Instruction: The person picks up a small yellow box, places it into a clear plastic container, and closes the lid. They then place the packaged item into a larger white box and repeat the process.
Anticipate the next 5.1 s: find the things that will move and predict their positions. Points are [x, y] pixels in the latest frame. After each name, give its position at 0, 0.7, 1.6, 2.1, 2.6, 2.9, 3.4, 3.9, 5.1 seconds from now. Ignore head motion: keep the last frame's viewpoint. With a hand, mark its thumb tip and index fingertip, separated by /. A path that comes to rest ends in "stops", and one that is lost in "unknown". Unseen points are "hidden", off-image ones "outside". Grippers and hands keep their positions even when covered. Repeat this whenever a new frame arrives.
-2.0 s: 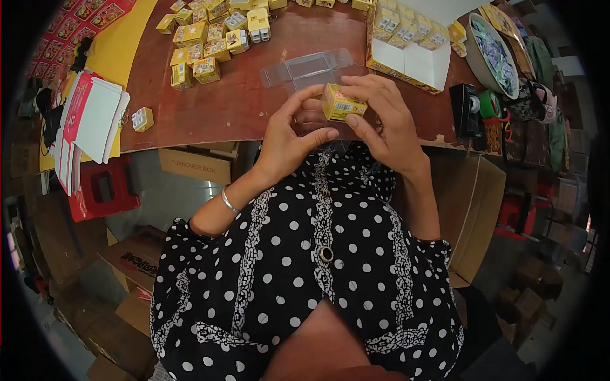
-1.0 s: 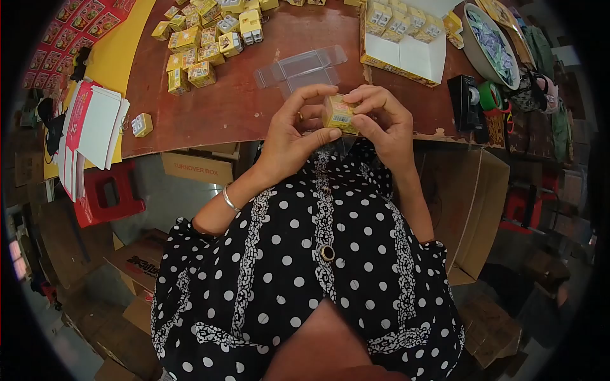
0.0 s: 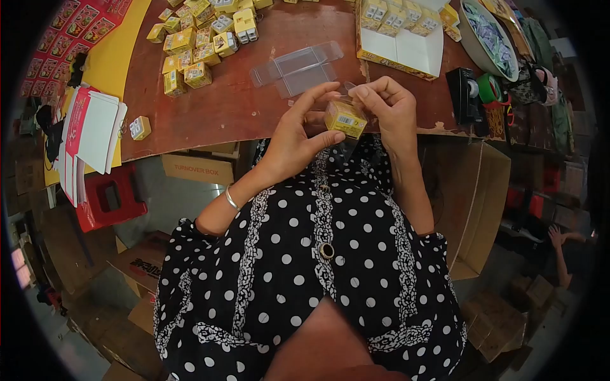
clear plastic container: [344, 122] [336, 133] [370, 129] [316, 104] [284, 91] [263, 71] [306, 101] [293, 90] [298, 92]
small yellow box: [345, 118] [340, 120] [352, 131] [315, 116] [285, 101] [264, 86] [307, 117] [298, 106] [298, 104]
yellow keychain toy with white buttons: hidden hidden hidden outside outside [305, 18] [328, 54] [316, 42] [361, 35]
left hand: [345, 136]/[336, 85] [334, 129]/[336, 101] [351, 140]/[367, 106] [310, 125]/[314, 81] [281, 112]/[277, 71] [234, 92]/[252, 28] [272, 109]/[309, 50] [263, 101]/[297, 44] [291, 111]/[291, 58]
right hand: [360, 92]/[358, 93] [353, 115]/[350, 113] [426, 109]/[431, 91] outside outside [326, 27]/outside [356, 67]/[336, 33] [349, 74]/[332, 45] [364, 53]/[381, 16]

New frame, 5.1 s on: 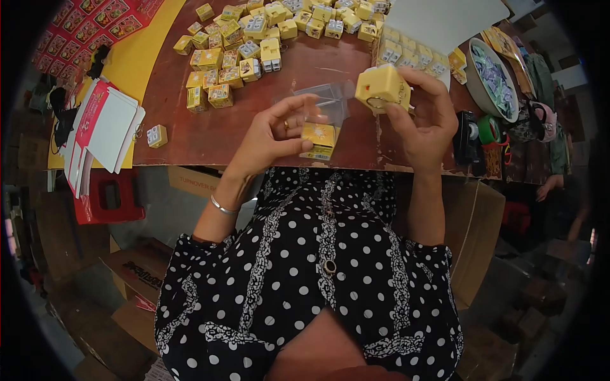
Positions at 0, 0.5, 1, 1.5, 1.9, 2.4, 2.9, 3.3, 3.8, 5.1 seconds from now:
clear plastic container: [319, 130] [340, 139] [344, 178] [340, 191] [341, 195] [342, 197] [344, 167] [349, 167] [354, 173] [360, 137]
small yellow box: [317, 141] [335, 161] [341, 194] [336, 205] [338, 207] [338, 209] [341, 181] [345, 182] [349, 187] [358, 152]
yellow keychain toy with white buttons: [382, 89] [341, 135] [346, 171] [342, 186] [343, 192] [344, 194] [348, 161] [353, 161] [359, 167] [362, 135]
left hand: [311, 146]/[315, 98] [331, 159]/[324, 99] [336, 186]/[340, 151] [336, 179]/[338, 170] [343, 187]/[344, 178] [339, 194]/[346, 181] [334, 168]/[341, 150] [339, 167]/[345, 149] [344, 171]/[350, 152] [353, 156]/[361, 144]
right hand: [382, 105]/[401, 73] [355, 129]/[355, 98] [348, 174]/[351, 154] [348, 187]/[357, 177] [353, 187]/[359, 181] [355, 191]/[357, 187] [491, 147]/[489, 146] [475, 150]/[474, 154] [477, 164]/[473, 164] [372, 148]/[376, 140]

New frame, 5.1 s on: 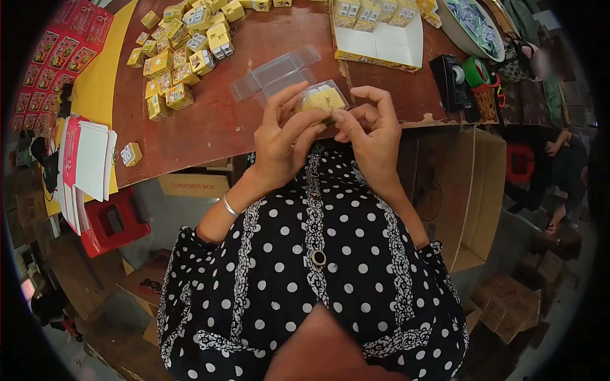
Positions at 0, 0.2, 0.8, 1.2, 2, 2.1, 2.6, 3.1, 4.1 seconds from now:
clear plastic container: [323, 103] [328, 120] [327, 127] [338, 137] [343, 136] [341, 134] [345, 109] [334, 106] [355, 127]
small yellow box: [324, 120] [330, 139] [344, 127] [337, 135] [342, 132] [341, 129] [346, 107] [341, 103] [359, 142]
yellow keychain toy with white buttons: [323, 100] [328, 112] [316, 126] [336, 151] [341, 151] [339, 149] [333, 118] [322, 112] [349, 113]
left hand: [320, 125]/[324, 110] [322, 129]/[324, 110] [326, 136]/[320, 94] [329, 149]/[330, 119] [335, 148]/[335, 116] [334, 147]/[334, 114] [339, 136]/[329, 98] [331, 126]/[319, 93] [332, 141]/[349, 132]
right hand: [339, 112]/[343, 102] [344, 110]/[350, 96] [345, 143]/[345, 93] [480, 92]/[481, 94] [469, 110]/[465, 109] [467, 109]/[464, 108] [469, 103]/[466, 101] [360, 117]/[357, 108] [371, 105]/[347, 99]

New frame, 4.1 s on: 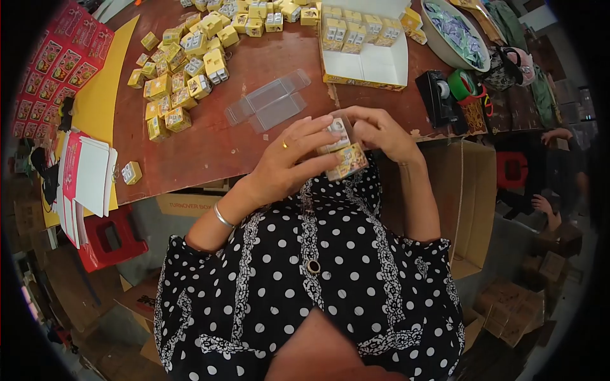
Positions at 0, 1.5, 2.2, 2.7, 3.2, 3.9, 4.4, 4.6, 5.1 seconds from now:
clear plastic container: [341, 148] [372, 42] stops
small yellow box: [346, 162] [371, 49] stops
yellow keychain toy with white buttons: [335, 135] [374, 36] stops
clear plastic container: [268, 95] [276, 93] [279, 127] [287, 122] [235, 161] [234, 168] [211, 165] [219, 163] [244, 156]
small yellow box: [183, 99] [183, 99] [183, 99] [183, 99] [183, 99] [181, 97] [201, 92] [250, 93] [306, 102]
left hand: [320, 162]/[334, 153] [267, 104]/[255, 89] [270, 127]/[268, 104] [276, 143]/[271, 116] [216, 172]/[216, 142] [225, 184]/[214, 157] [188, 180]/[197, 153] [193, 172]/[204, 148] [220, 161]/[233, 142]
right hand: [354, 127]/[333, 122] [353, 73]/[353, 62] [307, 137]/[293, 120] [339, 81]/[333, 68] [216, 93]/[211, 78] [186, 104]/[176, 90] [203, 84]/[203, 78] [259, 83]/[249, 77] [319, 102]/[310, 94]

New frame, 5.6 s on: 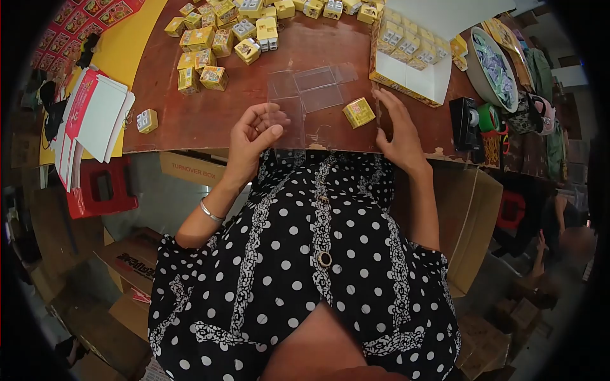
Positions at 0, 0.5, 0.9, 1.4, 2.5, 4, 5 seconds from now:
clear plastic container: [288, 124] [321, 126] [328, 129] [332, 124] [341, 139] [332, 123] [285, 117]
small yellow box: [358, 112] [352, 91] [339, 112] [333, 118] [343, 133] [332, 121] [279, 131]
yellow keychain toy with white buttons: [268, 39] [268, 39] [268, 39] [268, 39] [268, 39] [268, 39] [280, 45]
left hand: [277, 127]/[277, 108] [314, 139]/[309, 105] [321, 142]/[316, 111] [326, 131]/[321, 94] [338, 145]/[335, 105] [327, 129]/[321, 109] [277, 132]/[282, 105]
right hand: [378, 126]/[376, 96] [371, 106]/[380, 77] [350, 119]/[341, 102] [357, 113]/[363, 88] [350, 122]/[351, 118] [348, 142]/[353, 110] [282, 56]/[272, 36]

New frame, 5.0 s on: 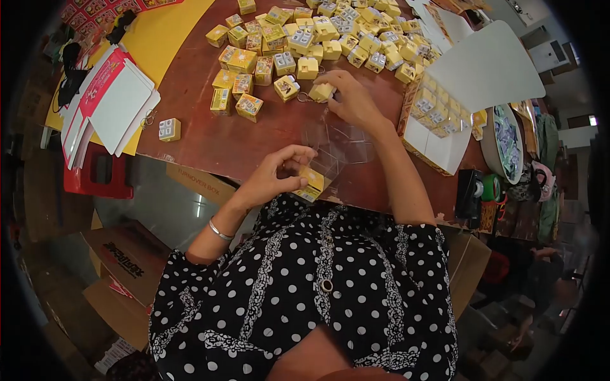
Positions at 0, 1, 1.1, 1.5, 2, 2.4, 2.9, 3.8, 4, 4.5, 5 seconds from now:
clear plastic container: [316, 171] [350, 164] [356, 172] [354, 187] [330, 161] [326, 165] [343, 203] [379, 214] [381, 214] [378, 219] [377, 205]
small yellow box: [309, 184] [347, 180] [352, 188] [351, 202] [332, 169] [326, 173] [340, 214] [372, 223] [376, 222] [371, 226] [372, 214]
yellow keychain toy with white buttons: [322, 91] [386, 163] [392, 175] [393, 181] [376, 196] [374, 193] [398, 203] [400, 201] [403, 193] [420, 184] [408, 193]
left hand: [307, 185]/[315, 158] [331, 161]/[358, 139] [334, 163]/[369, 144] [316, 174]/[372, 161] [317, 159]/[329, 141] [310, 161]/[326, 144] [325, 198]/[358, 181] [358, 209]/[389, 184] [361, 212]/[390, 185] [362, 231]/[384, 196] [368, 219]/[378, 180]
right hand: [322, 104]/[317, 80] [389, 171]/[386, 145] [390, 179]/[391, 153] [399, 188]/[401, 163] [377, 205]/[397, 177] [370, 205]/[384, 186] [395, 213]/[403, 200] [397, 216]/[410, 186] [397, 205]/[415, 182] [416, 195]/[434, 178] [407, 208]/[425, 185]

